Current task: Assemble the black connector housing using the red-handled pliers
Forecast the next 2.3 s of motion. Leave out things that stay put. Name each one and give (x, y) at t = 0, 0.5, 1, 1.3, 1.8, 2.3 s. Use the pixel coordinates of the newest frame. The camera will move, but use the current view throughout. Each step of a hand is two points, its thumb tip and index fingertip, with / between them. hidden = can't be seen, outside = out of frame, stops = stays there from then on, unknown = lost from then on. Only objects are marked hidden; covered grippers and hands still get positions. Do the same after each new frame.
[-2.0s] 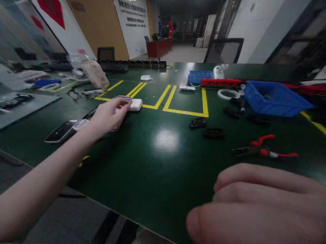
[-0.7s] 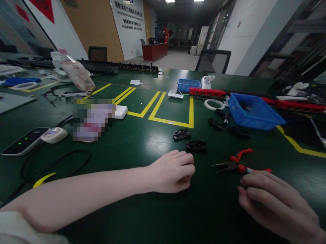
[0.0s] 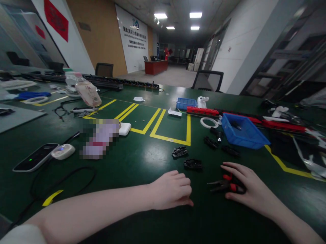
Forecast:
red-handled needle-nose pliers: (230, 185) (232, 183) (231, 184) (236, 192) (230, 187) (230, 188)
left hand: (192, 208)/(184, 198) (190, 202)/(184, 196) (184, 202)/(181, 201) (183, 203)/(178, 200) (180, 190)/(181, 186) (177, 182)/(182, 180)
right hand: (226, 192)/(222, 168) (228, 186)/(225, 167) (236, 191)/(234, 173) (240, 199)/(238, 181) (238, 195)/(232, 178) (235, 197)/(229, 177)

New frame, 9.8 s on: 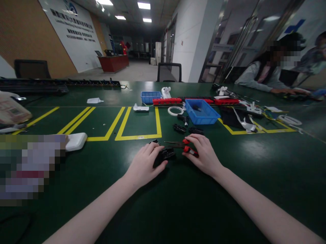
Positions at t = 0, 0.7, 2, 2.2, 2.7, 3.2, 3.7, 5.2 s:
red-handled needle-nose pliers: (185, 146) (194, 153) (189, 160) (188, 161) (189, 160) (188, 162) (190, 162) (188, 164)
black connector housing: (166, 155) (165, 162) (164, 163) (164, 163) (164, 163) (164, 165) stops
left hand: (166, 162)/(165, 149) (164, 166)/(168, 155) (169, 168)/(168, 160) (170, 169)/(168, 159) (169, 170)/(168, 158) (169, 173)/(169, 157) (169, 173)/(169, 160) (169, 175)/(170, 161)
right hand: (184, 153)/(185, 140) (192, 161)/(192, 147) (189, 167)/(188, 154) (188, 168)/(187, 154) (189, 167)/(187, 154) (188, 168)/(188, 158) (190, 168)/(190, 157) (188, 171)/(187, 157)

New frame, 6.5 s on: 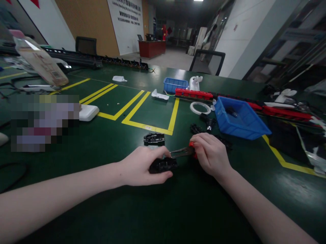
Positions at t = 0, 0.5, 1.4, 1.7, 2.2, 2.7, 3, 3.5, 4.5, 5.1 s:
red-handled needle-nose pliers: (192, 150) (191, 154) stops
right hand: (194, 143)/(190, 146) (192, 149)/(188, 151) (193, 148)/(191, 150) (192, 150)/(190, 151) (191, 150)/(190, 153) (191, 151)/(190, 152) (190, 153)/(187, 153) (192, 151)/(189, 152) stops

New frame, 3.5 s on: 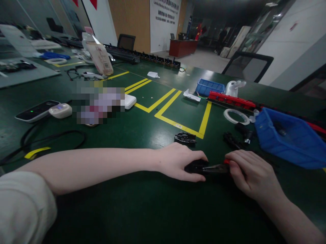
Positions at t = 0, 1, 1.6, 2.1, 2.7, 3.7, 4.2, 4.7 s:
red-handled needle-nose pliers: (226, 167) (223, 168) (224, 166) (221, 166) (216, 170) (224, 168) (226, 170) (227, 168)
left hand: (205, 181)/(205, 163) (204, 180)/(206, 164) (204, 179)/(207, 164) (205, 180)/(208, 165) (204, 184)/(208, 169) unknown
right hand: (229, 162)/(225, 162) (226, 162)/(223, 165) (228, 160)/(224, 164) (228, 160)/(224, 165) (224, 164)/(224, 169) (232, 162)/(229, 164) (234, 163)/(230, 164) (235, 162)/(231, 162)

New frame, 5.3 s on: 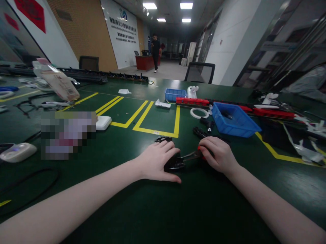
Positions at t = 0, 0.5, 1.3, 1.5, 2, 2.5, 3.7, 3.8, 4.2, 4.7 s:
red-handled needle-nose pliers: (198, 154) (194, 159) (193, 159) (193, 158) (193, 158) (193, 158) (194, 157) (194, 158) (191, 159) (191, 159)
left hand: (182, 181)/(180, 153) (181, 174)/(178, 161) (182, 173)/(180, 158) (183, 172)/(179, 157) (182, 174)/(178, 157) (183, 171)/(174, 161) stops
right hand: (201, 148)/(199, 149) (196, 152)/(195, 153) (194, 152)/(195, 155) (195, 151)/(196, 154) (194, 151)/(196, 155) (194, 151)/(196, 155) (196, 150)/(197, 154) (197, 150)/(197, 154) (195, 152)/(196, 156) (193, 152)/(195, 156)

